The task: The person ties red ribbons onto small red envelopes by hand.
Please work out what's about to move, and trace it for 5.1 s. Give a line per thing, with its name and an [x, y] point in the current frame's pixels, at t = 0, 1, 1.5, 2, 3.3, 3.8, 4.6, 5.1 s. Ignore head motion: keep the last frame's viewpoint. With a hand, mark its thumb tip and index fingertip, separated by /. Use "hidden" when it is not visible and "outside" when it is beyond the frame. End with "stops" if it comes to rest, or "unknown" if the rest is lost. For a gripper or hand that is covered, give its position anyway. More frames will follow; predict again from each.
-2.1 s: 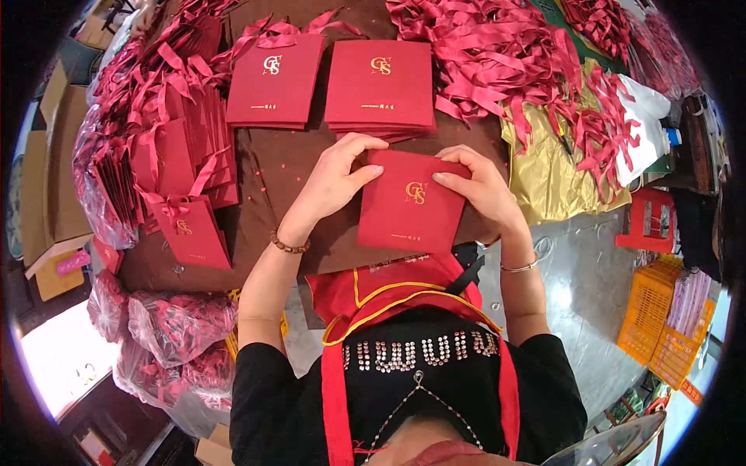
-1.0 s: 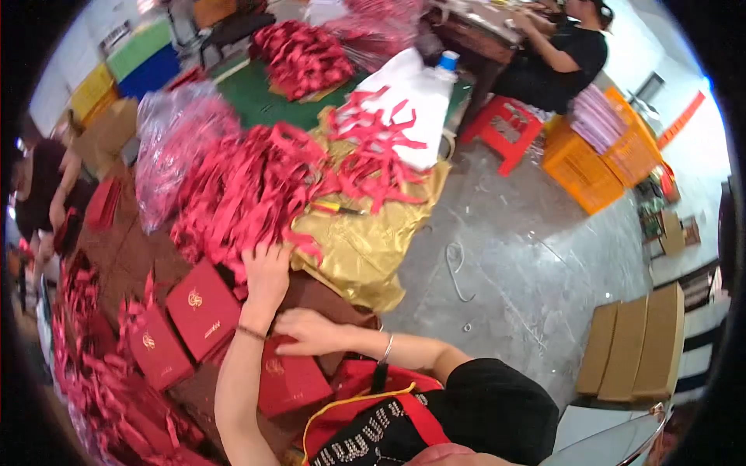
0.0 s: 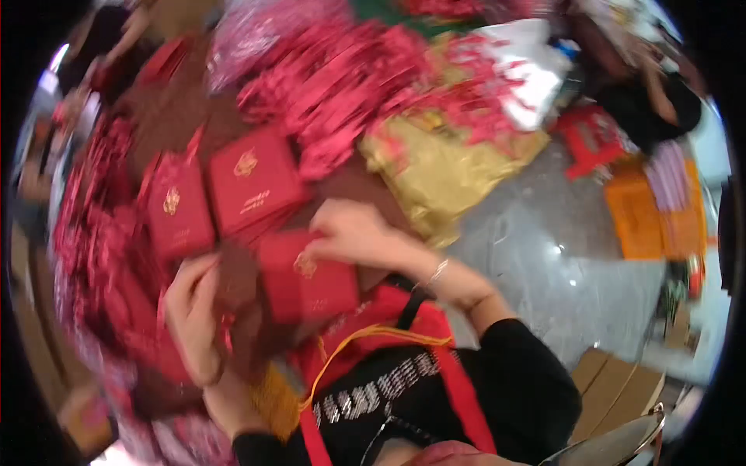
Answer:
red paper gift bag with gold logo: [307, 275] [320, 280] [322, 282] [323, 283] [317, 289] [313, 299] [316, 299] [321, 298]
red satin ribbon: [227, 326] [235, 306] [238, 303] [232, 304] [231, 310] [279, 295] [266, 314] [267, 315]
left hand: [209, 276]/[212, 264] [288, 282]/[282, 278] [292, 281]/[285, 275] [289, 263]/[284, 261] [284, 262]/[277, 263] [275, 267]/[278, 266] [293, 284]/[295, 281] [292, 260]/[290, 261]
right hand: [310, 253]/[320, 232] [309, 246]/[304, 233] [310, 248]/[305, 237] [309, 248]/[301, 236] [303, 255]/[293, 243] [300, 275]/[293, 269] [308, 285]/[299, 280] [309, 285]/[302, 280]

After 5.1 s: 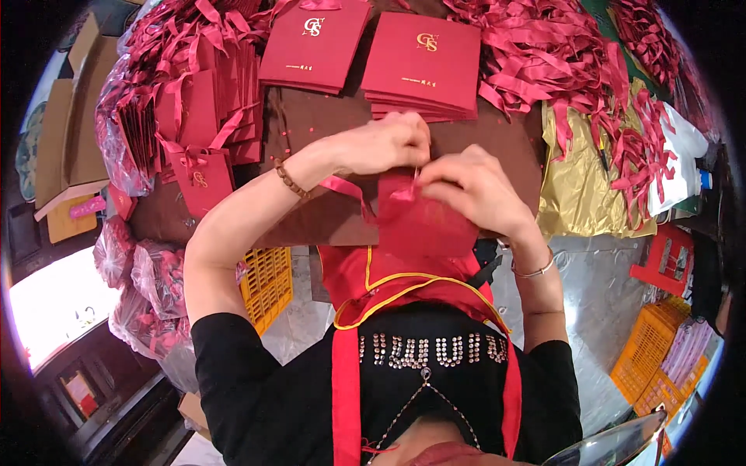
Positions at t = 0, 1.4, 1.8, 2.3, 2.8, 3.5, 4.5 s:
red paper gift bag with gold logo: [427, 214] [434, 196] [434, 196] [429, 199] [424, 205] stops
red satin ribbon: [356, 193] [372, 167] [399, 152] [398, 155] [385, 166] [374, 178] [374, 175]
left hand: [423, 159]/[416, 158] [305, 209]/[325, 189] [338, 155]/[364, 132] [353, 130]/[365, 113] [436, 189]/[435, 181] [443, 208]/[442, 190] [443, 187]/[441, 174]
right hand: [427, 195]/[423, 185] [452, 153]/[452, 139] [475, 186]/[487, 157] [469, 185]/[483, 165] [465, 189]/[480, 170] [462, 188]/[471, 173] [460, 188]/[470, 175]

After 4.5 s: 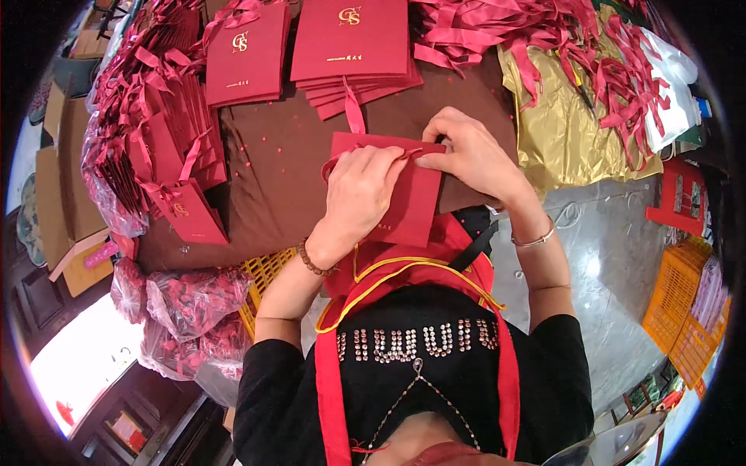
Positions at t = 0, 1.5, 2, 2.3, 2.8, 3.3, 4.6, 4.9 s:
red paper gift bag with gold logo: [386, 191] [384, 191] [380, 189] [375, 180] [379, 180] [381, 190] [375, 225] [379, 214]
red satin ribbon: [329, 169] [329, 173] [325, 173] [325, 167] [327, 166] hidden [372, 220] [379, 191]
left hand: [403, 164]/[398, 151] [398, 161]/[401, 158] [406, 165]/[405, 170] [406, 165]/[406, 168] [406, 167]/[410, 144] [396, 176]/[395, 152] [370, 82]/[369, 84] [343, 141]/[342, 130]
right hand: [425, 161]/[433, 144] [424, 159]/[432, 145] [423, 164]/[430, 155] [425, 164]/[433, 157] [429, 168]/[431, 160] [425, 168]/[426, 159] [409, 193]/[409, 185] [417, 175]/[418, 166]

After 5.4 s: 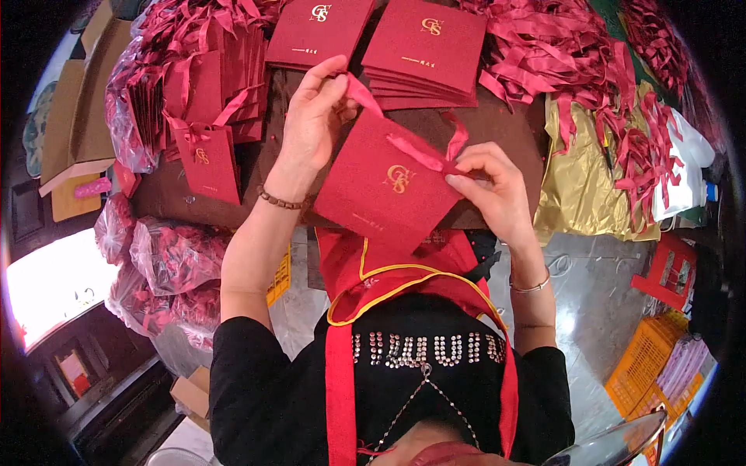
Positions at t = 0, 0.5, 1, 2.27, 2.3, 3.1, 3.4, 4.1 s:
red paper gift bag with gold logo: [390, 184] [365, 170] [427, 160] [428, 170] [428, 170] [430, 169] [430, 173] [432, 180]
red satin ribbon: [414, 149] [402, 120] [441, 110] [398, 100] [395, 100] [408, 99] [411, 105] [422, 113]
red satin ribbon: hidden hidden hidden [560, 110] [561, 108] [370, 114] [316, 142] [321, 144]
left hand: [338, 79]/[343, 66] [384, 154]/[442, 164] [387, 155]/[387, 115] [555, 152]/[563, 153] [554, 151]/[562, 152] [377, 87]/[366, 87] [401, 135]/[406, 127] [411, 137]/[408, 115]
right hand: [453, 183]/[460, 173] [443, 155]/[453, 145] [512, 135]/[525, 125] [439, 163]/[445, 138] [439, 165]/[445, 141] [451, 138]/[458, 118] [436, 146]/[446, 121] [438, 148]/[444, 128]

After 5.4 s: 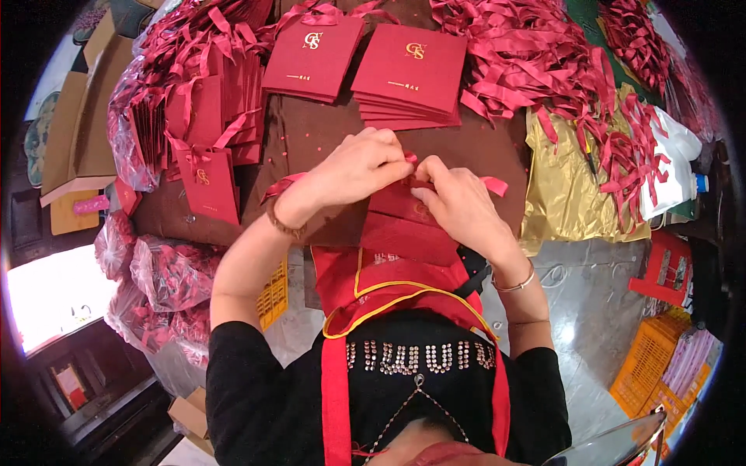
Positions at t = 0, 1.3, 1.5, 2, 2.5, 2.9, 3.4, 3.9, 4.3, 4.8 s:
red satin ribbon: [289, 182] [291, 175] [294, 174] [348, 197] [376, 194] [390, 176] [398, 173] [409, 149] [404, 151] [398, 154]
left hand: [404, 172]/[392, 171] [396, 194]/[391, 182] [399, 188]/[394, 178] [397, 188]/[393, 196] [372, 70]/[376, 67] [369, 177]/[364, 150] [350, 230]/[371, 213] [410, 177]/[411, 171] [428, 206]/[426, 201] [431, 209]/[423, 212]
right hand: [419, 191]/[425, 179] [417, 191]/[421, 180] [418, 189]/[420, 179] [408, 200]/[407, 197] [407, 187]/[408, 175] [431, 165]/[436, 151] [454, 194]/[462, 167] [451, 202]/[463, 182] [452, 209]/[463, 189] [452, 209]/[461, 195]

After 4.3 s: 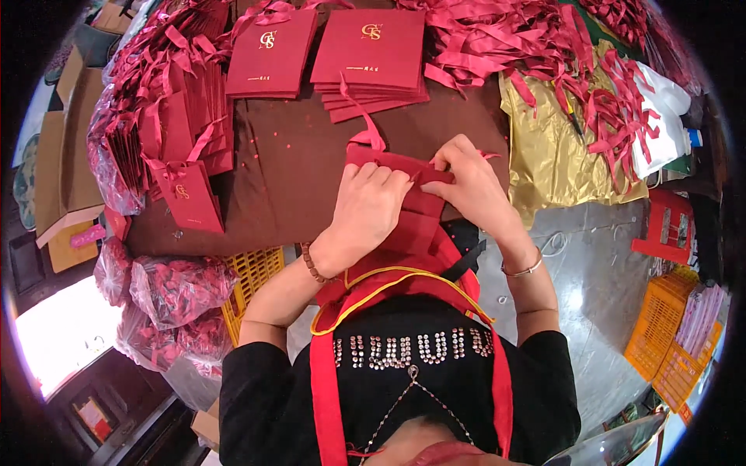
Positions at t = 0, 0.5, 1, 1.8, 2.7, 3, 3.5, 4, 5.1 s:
red paper gift bag with gold logo: [393, 199] [389, 203] [385, 206] [381, 211] [364, 221] [375, 167] [241, 43] [264, 57] [264, 57]
red satin ribbon: [372, 135] [365, 139] [359, 142] [385, 235] [382, 181] [404, 136] outside [271, 18] [271, 18]
left hand: [406, 187]/[403, 183] [409, 191]/[401, 195] [412, 191]/[402, 196] [399, 170]/[394, 174] [468, 107]/[466, 106] [350, 85]/[349, 51] [223, 90]/[216, 57] [333, 70]/[323, 56] [211, 68]/[222, 65]
right hand: [432, 188]/[440, 166] [431, 187]/[438, 172] [429, 188]/[432, 180] [421, 190]/[424, 183] [419, 195]/[421, 183] [439, 157]/[445, 150] [450, 122]/[447, 108] [438, 145]/[437, 136] [441, 82]/[443, 79]

